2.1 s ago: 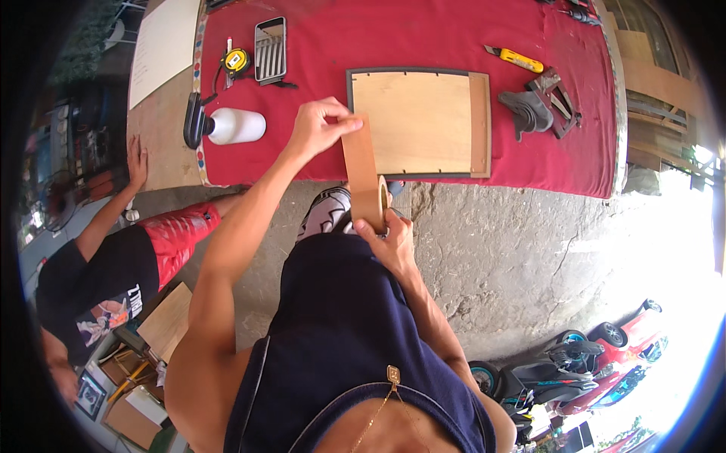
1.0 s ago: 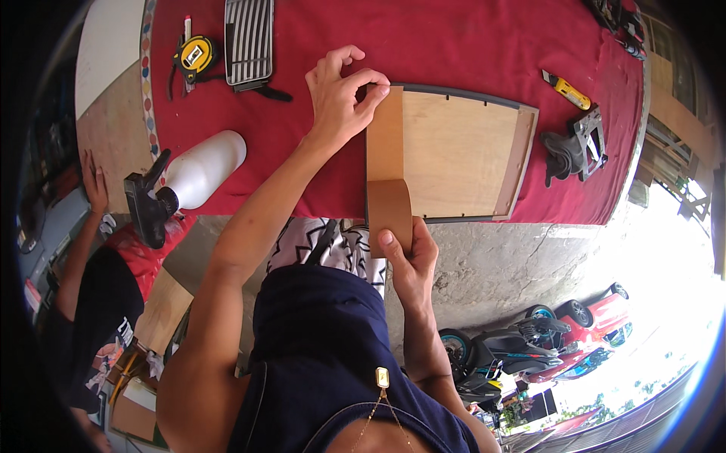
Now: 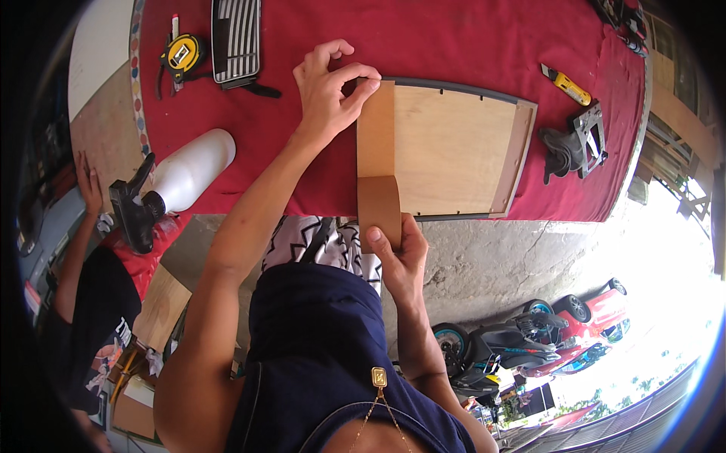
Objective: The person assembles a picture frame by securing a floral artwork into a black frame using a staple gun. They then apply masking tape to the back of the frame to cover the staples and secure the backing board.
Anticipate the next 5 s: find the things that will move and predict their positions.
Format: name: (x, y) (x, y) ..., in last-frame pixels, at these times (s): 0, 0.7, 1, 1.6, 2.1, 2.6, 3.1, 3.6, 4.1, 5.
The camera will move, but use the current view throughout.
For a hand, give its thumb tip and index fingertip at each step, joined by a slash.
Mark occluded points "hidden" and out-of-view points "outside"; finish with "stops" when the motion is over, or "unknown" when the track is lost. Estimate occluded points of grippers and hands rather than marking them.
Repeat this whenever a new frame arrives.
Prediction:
brown masking tape roll with unrolled strip: (379, 210) (382, 206) (382, 207) (372, 251) (368, 245) (364, 236) (375, 220) (391, 159) (375, 128) (379, 141)
left hand: (378, 82)/(374, 79) (373, 75)/(379, 52) (418, 54)/(419, 21) (444, 55)/(441, 15) (444, 53)/(439, 13) (445, 51)/(436, 12) (451, 83)/(448, 29) (413, 262)/(442, 215) (420, 199)/(403, 156) (360, 78)/(347, 76)
right hand: (372, 228)/(377, 223) (375, 221)/(379, 217) (371, 224)/(383, 211) (367, 260)/(367, 251) (367, 251)/(368, 245) (373, 230)/(366, 232) (387, 212)/(364, 223) (382, 220)/(372, 213) (399, 68)/(394, 61) (384, 70)/(369, 60)

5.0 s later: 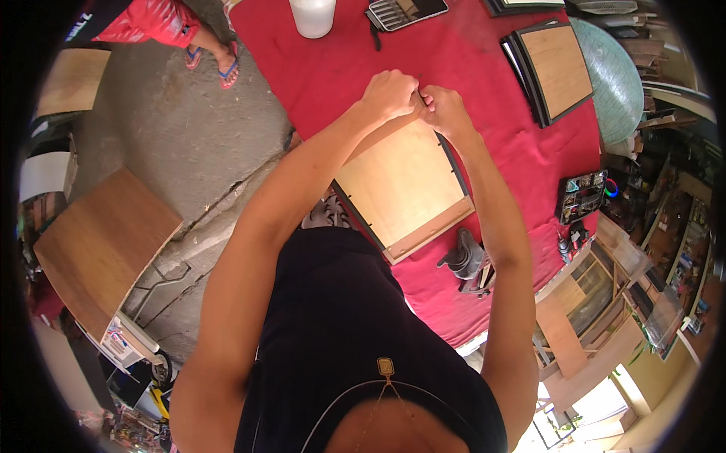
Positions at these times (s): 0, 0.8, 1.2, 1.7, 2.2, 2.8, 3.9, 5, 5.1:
brown masking tape roll with unrolled strip: (377, 137) (367, 138) (351, 141) (341, 146) (339, 148) (365, 142) stops
yellow utility knife: hidden hidden hidden hidden hidden (499, 218) (434, 123) stops
left hand: (413, 99)/(408, 92) (388, 115)/(388, 100) (329, 149)/(326, 138) (324, 152)/(320, 138) (334, 169)/(318, 143) outside (402, 444)/(420, 444) (376, 116)/(372, 114) (376, 117)/(373, 114)
right hand: (425, 111)/(424, 100) (423, 111)/(425, 97) (423, 109)/(425, 96) (423, 108)/(425, 93) (423, 106)/(425, 89) (492, 225)/(506, 209) (434, 124)/(437, 117) stops

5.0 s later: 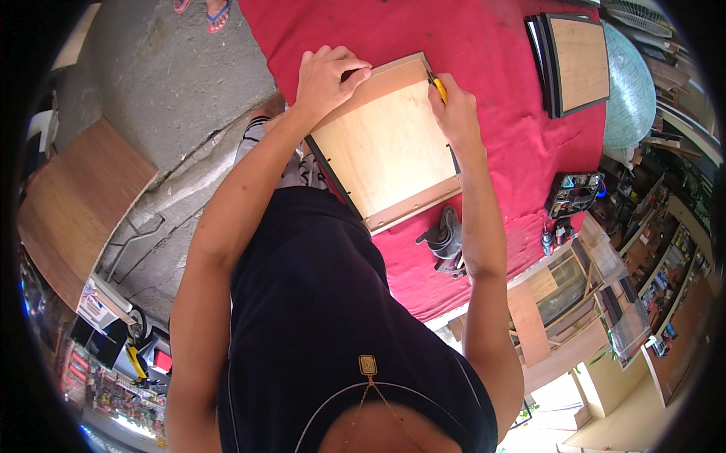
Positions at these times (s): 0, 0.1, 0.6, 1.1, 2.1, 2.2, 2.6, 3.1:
brown masking tape roll with unrolled strip: (352, 100) (352, 100) (352, 100) (352, 100) (299, 128) stops
yellow utility knife: (439, 88) (439, 88) (438, 88) (443, 101) (329, 142) (329, 141) (325, 139) (331, 152)
left hand: (368, 72)/(364, 69) (368, 72)/(365, 69) (367, 72)/(365, 68) (368, 73)/(365, 68) (298, 115)/(296, 104) stops
right hand: (433, 86)/(437, 82) (433, 86)/(437, 82) (434, 89)/(438, 86) (438, 102)/(443, 100) (321, 143)/(328, 136) (321, 142)/(329, 134) (319, 140)/(326, 134) (323, 153)/(332, 149)

